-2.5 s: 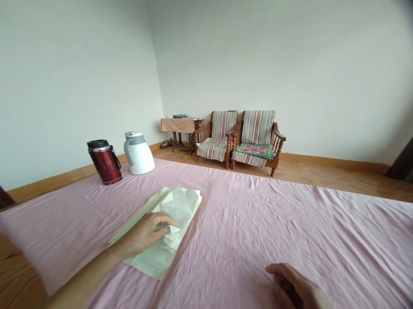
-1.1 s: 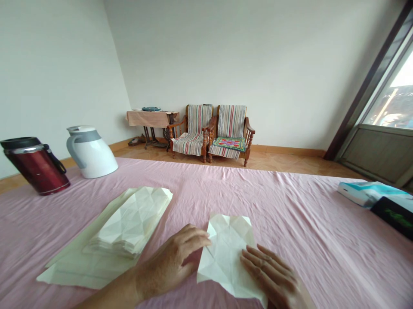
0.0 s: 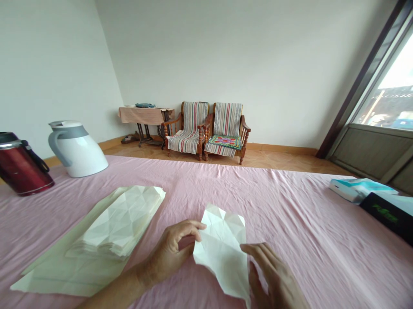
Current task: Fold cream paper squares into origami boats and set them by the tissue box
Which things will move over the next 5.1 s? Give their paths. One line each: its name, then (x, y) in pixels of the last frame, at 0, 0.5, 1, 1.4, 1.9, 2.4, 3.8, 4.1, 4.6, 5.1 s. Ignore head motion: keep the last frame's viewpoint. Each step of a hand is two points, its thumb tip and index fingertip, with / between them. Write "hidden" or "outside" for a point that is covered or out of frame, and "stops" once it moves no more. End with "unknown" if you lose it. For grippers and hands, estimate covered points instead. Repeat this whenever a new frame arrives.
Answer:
creased cream paper sheet: (223, 251) (222, 259) (215, 266) (208, 267) (220, 224) (227, 267) (220, 239) stops
left hand: (200, 240)/(200, 244) (200, 245)/(209, 254) (188, 219)/(198, 216) (189, 213)/(191, 209) (190, 219)/(192, 212) (200, 240)/(213, 238) (197, 244)/(208, 226) (202, 240)/(220, 235) (199, 243)/(220, 237) (196, 247)/(217, 241)
right hand: (252, 263)/(240, 254) (246, 246)/(228, 218) (246, 222)/(231, 221) (222, 266)/(189, 238) (241, 208)/(233, 207) (246, 266)/(238, 251) (237, 235)/(243, 211) (236, 236)/(240, 212) (239, 234)/(241, 218) (218, 260)/(219, 227)

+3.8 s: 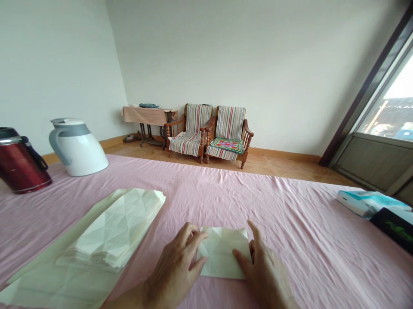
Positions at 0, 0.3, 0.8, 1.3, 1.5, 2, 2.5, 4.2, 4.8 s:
left hand: (198, 257)/(211, 237) (204, 253)/(224, 249) (200, 256)/(223, 250) (197, 260)/(220, 254) (198, 261)/(221, 254) (201, 259)/(219, 254) (204, 261)/(217, 256) (210, 263)/(218, 259) (212, 266)/(215, 274)
right hand: (241, 248)/(248, 222) (240, 249)/(245, 223) (244, 247)/(245, 229) (221, 276)/(222, 238) (221, 278)/(221, 239) (217, 284)/(224, 236) (225, 272)/(239, 234) unknown

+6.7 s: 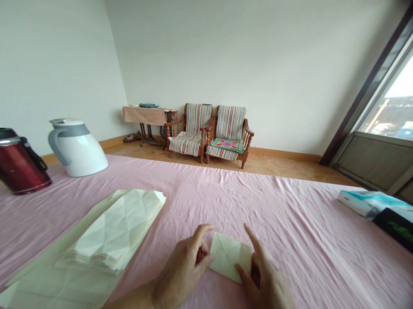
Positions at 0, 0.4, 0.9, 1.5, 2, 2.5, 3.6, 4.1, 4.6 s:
left hand: (209, 256)/(217, 231) (213, 257)/(219, 260) (214, 257)/(220, 262) (213, 256)/(217, 267) (213, 258)/(224, 259) (214, 260)/(223, 262) (203, 251)/(217, 246) (208, 256)/(221, 258) (204, 266)/(221, 259)
right hand: (241, 261)/(246, 231) (241, 265)/(233, 243) (239, 263)/(230, 250) (239, 263)/(230, 250) (241, 262)/(232, 250) (242, 263)/(237, 251) (213, 307)/(212, 258) outside/(208, 285) unknown

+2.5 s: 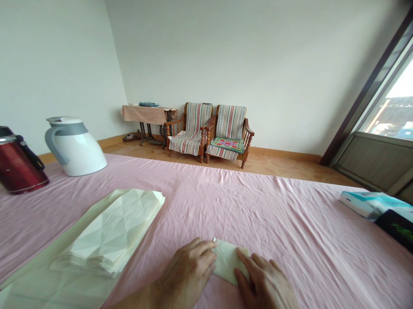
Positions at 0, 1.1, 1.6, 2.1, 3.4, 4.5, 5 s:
creased cream paper sheet: (230, 262) (229, 261) (229, 262) (229, 262) (231, 272) (235, 257) (230, 252)
left hand: (213, 262)/(222, 265) (202, 253)/(216, 248) (207, 258)/(221, 261) (203, 269)/(221, 262) (222, 287)/(228, 292) (231, 285)/(234, 295) (231, 287)/(238, 293)
right hand: (242, 266)/(237, 254) outside/(211, 261) outside/(207, 289) unknown

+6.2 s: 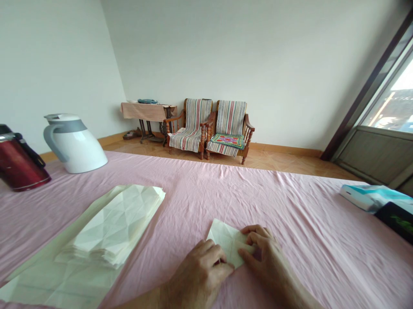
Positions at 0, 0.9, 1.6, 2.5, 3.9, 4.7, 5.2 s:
creased cream paper sheet: (228, 243) (232, 244) (232, 244) (233, 244) (236, 248) stops
left hand: (226, 275)/(238, 277) (233, 272)/(241, 278) (229, 273)/(242, 277) (207, 260)/(228, 261) (223, 259)/(217, 260) (225, 259)/(222, 256) (224, 251)/(220, 251)
right hand: (244, 248)/(247, 254) (245, 281)/(231, 265) (258, 268)/(250, 245) (245, 277)/(234, 256) (248, 286)/(233, 282) stops

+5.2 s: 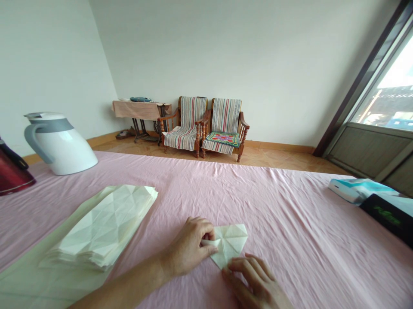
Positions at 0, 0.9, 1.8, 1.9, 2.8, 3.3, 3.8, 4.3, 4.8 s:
left hand: (215, 248)/(212, 248) (222, 280)/(230, 274) (218, 289)/(225, 256) (219, 301)/(226, 264) (228, 293)/(235, 259) (228, 275)/(231, 275) (225, 273)/(230, 272) (226, 270)/(232, 270) (211, 243)/(224, 235)
right hand: (238, 279)/(225, 275) (232, 289)/(221, 271) (234, 288)/(221, 271) (233, 291)/(222, 272) (245, 279)/(226, 259) (252, 260)/(239, 244) (241, 238)/(233, 221) (235, 239)/(226, 236) (235, 241)/(223, 236)

